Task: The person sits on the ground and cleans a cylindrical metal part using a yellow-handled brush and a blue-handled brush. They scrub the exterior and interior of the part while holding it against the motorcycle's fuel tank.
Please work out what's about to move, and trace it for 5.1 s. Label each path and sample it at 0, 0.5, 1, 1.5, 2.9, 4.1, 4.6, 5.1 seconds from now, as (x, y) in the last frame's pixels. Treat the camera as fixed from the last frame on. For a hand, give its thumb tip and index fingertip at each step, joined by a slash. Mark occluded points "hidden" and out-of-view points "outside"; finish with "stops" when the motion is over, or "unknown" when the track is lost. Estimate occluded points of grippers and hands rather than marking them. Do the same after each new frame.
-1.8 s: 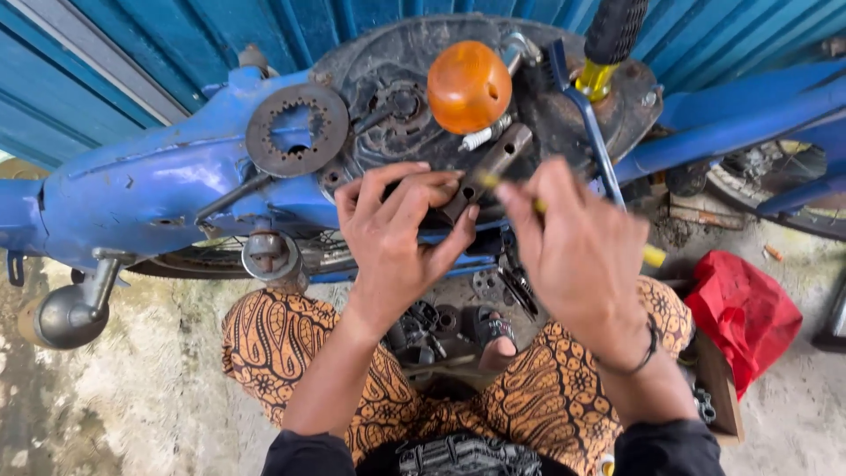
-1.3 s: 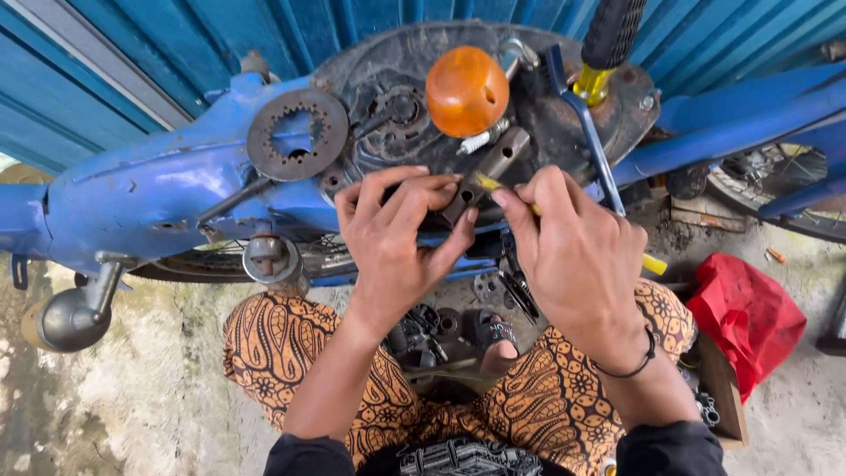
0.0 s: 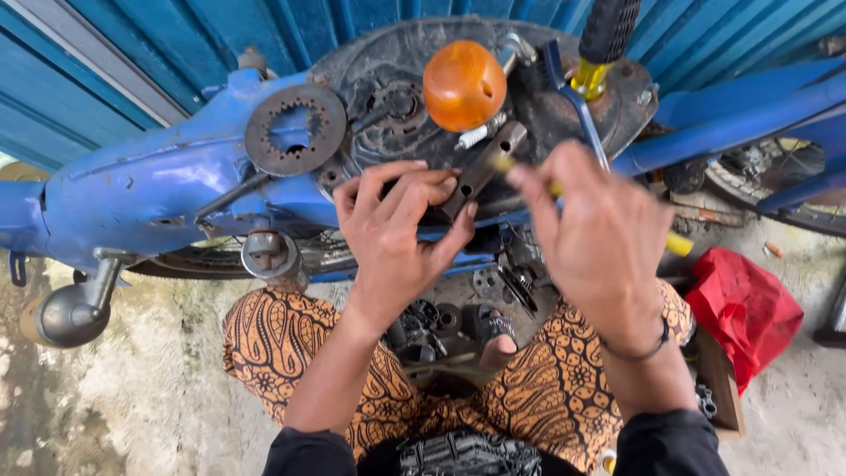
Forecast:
slim yellow-handled brush: (591, 204) (592, 199) (596, 199) (592, 204) (596, 194) (603, 198) (604, 188) (606, 201)
left hand: (473, 197)/(447, 200) (472, 196)/(446, 197) (472, 198)/(447, 201) (474, 199)/(447, 202) (472, 197)/(447, 202) (470, 197)/(448, 201) (471, 199)/(448, 199) (473, 196)/(460, 176)
right hand: (514, 173)/(556, 188) (513, 171)/(556, 189) (516, 169)/(557, 186) (514, 174)/(554, 189) (519, 170)/(555, 187) (525, 164)/(565, 180) (535, 159)/(566, 169) (538, 192)/(558, 175)

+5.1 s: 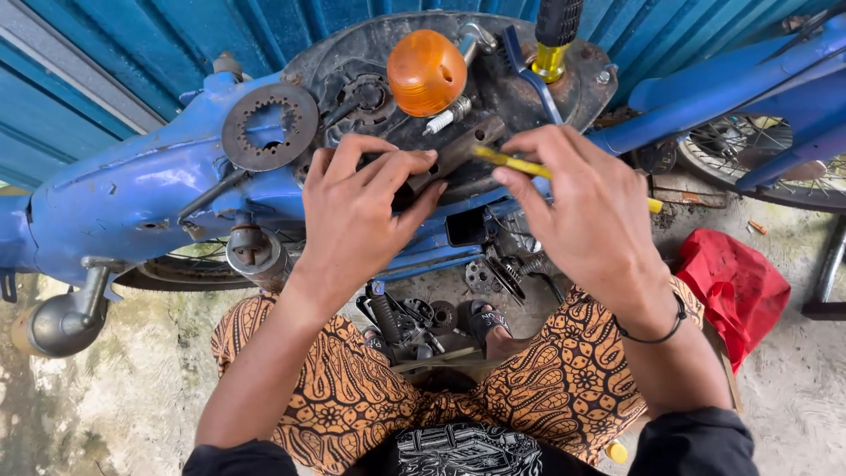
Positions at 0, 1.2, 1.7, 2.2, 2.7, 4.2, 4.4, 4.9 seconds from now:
slim yellow-handled brush: (564, 177) (601, 93) (684, 103) (592, 104) (590, 92) stops
blue-handled brush: (550, 104) (550, 104) (550, 104) (550, 104) (550, 104) (513, 184) (528, 177) (535, 168)
left hand: (440, 181)/(425, 162) (432, 176)/(414, 168) (428, 182)/(415, 162) (425, 182)/(413, 161) (422, 184)/(410, 158) (440, 178)/(426, 165) stops
right hand: (499, 172)/(517, 155) (567, 74)/(578, 52) (631, 12)/(656, 4) (588, 43)/(584, 9) (591, 40)/(599, 27) (523, 207)/(522, 170) (533, 204)/(530, 166) (536, 197)/(532, 165)

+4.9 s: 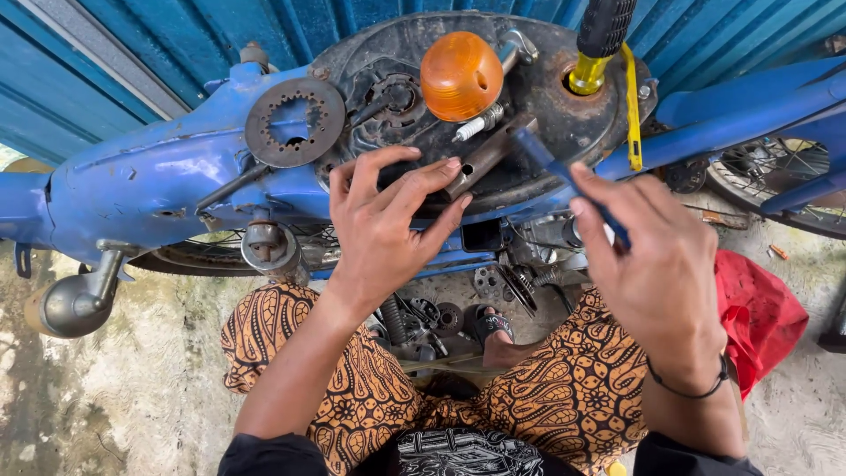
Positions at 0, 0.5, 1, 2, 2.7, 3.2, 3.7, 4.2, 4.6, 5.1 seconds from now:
blue-handled brush: (572, 185) (528, 220) (571, 190) (566, 190) (556, 201) (548, 208) (550, 203) (568, 175) (550, 194) (551, 195)
right hand: (568, 214)/(566, 180) (543, 242)/(541, 205) (566, 218)/(566, 182) (566, 214)/(563, 179) (554, 226)/(552, 190) (556, 220)/(553, 188) (552, 225)/(548, 188) (566, 200)/(564, 174) (549, 220)/(545, 190) (559, 209)/(555, 177)

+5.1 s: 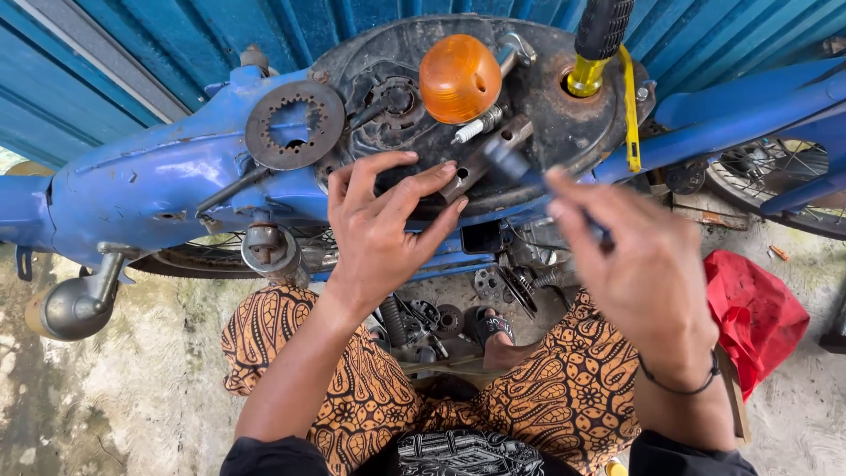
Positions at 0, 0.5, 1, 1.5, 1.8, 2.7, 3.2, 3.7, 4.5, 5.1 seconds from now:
blue-handled brush: (550, 193) (542, 203) (551, 194) (543, 201) (567, 176) (523, 210) (547, 193) (559, 186) (539, 201) (523, 209)
right hand: (558, 207)/(554, 175) (545, 225)/(541, 195) (553, 216)/(552, 182) (545, 225)/(543, 191) (563, 200)/(563, 168) (535, 231)/(535, 202) (548, 222)/(543, 186) (555, 220)/(554, 182) (550, 222)/(545, 187) (535, 235)/(531, 200)

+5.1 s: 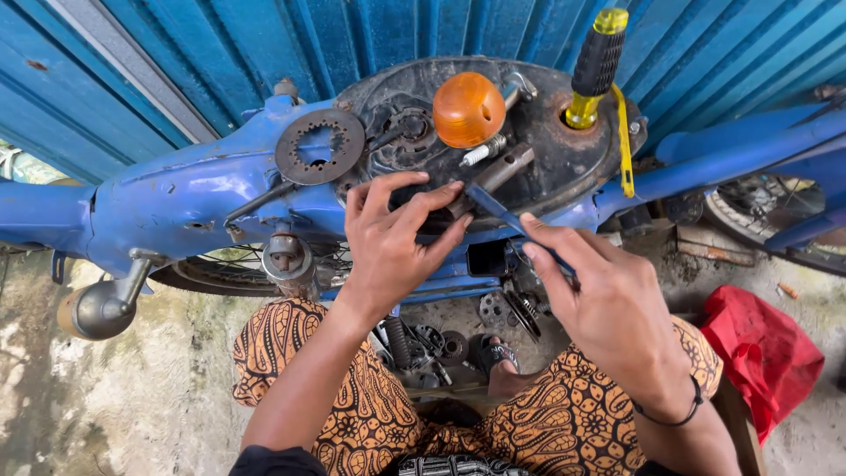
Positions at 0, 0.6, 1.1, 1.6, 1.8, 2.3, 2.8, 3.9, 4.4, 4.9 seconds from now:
blue-handled brush: (524, 230) (544, 217) (553, 202) (544, 212) (555, 208) (539, 218) (550, 211) (550, 211) (551, 213) (543, 212)
right hand: (534, 254)/(531, 222) (547, 243)/(543, 208) (558, 229)/(553, 199) (551, 239)/(547, 209) (557, 227)/(555, 200) (547, 238)/(543, 209) (552, 231)/(547, 203) (551, 225)/(552, 198) (552, 228)/(552, 202) (550, 233)/(544, 200)

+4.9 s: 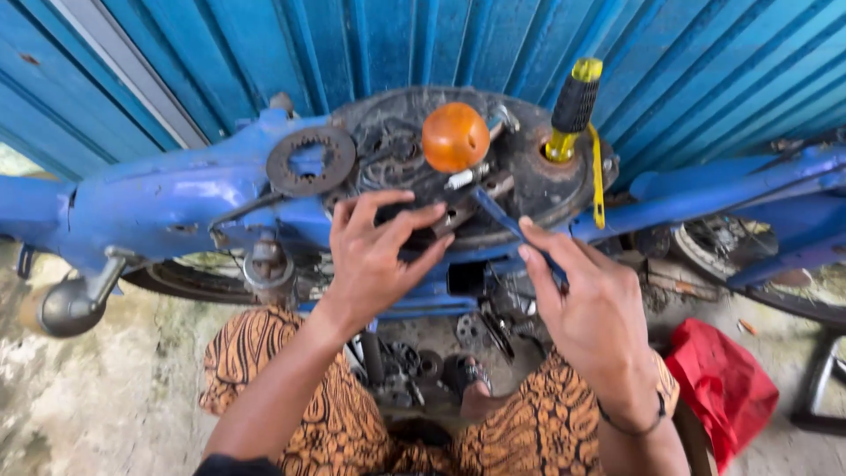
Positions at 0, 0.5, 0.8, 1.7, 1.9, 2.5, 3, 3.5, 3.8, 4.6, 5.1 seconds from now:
right hand: (527, 254)/(522, 223) (522, 257)/(517, 224) (519, 255)/(517, 228) (520, 259)/(519, 233) (523, 258)/(521, 233) (527, 251)/(524, 224) (523, 261)/(516, 233) (521, 263)/(514, 233) (515, 257)/(513, 230) (515, 262)/(513, 244) (527, 252)/(525, 231)

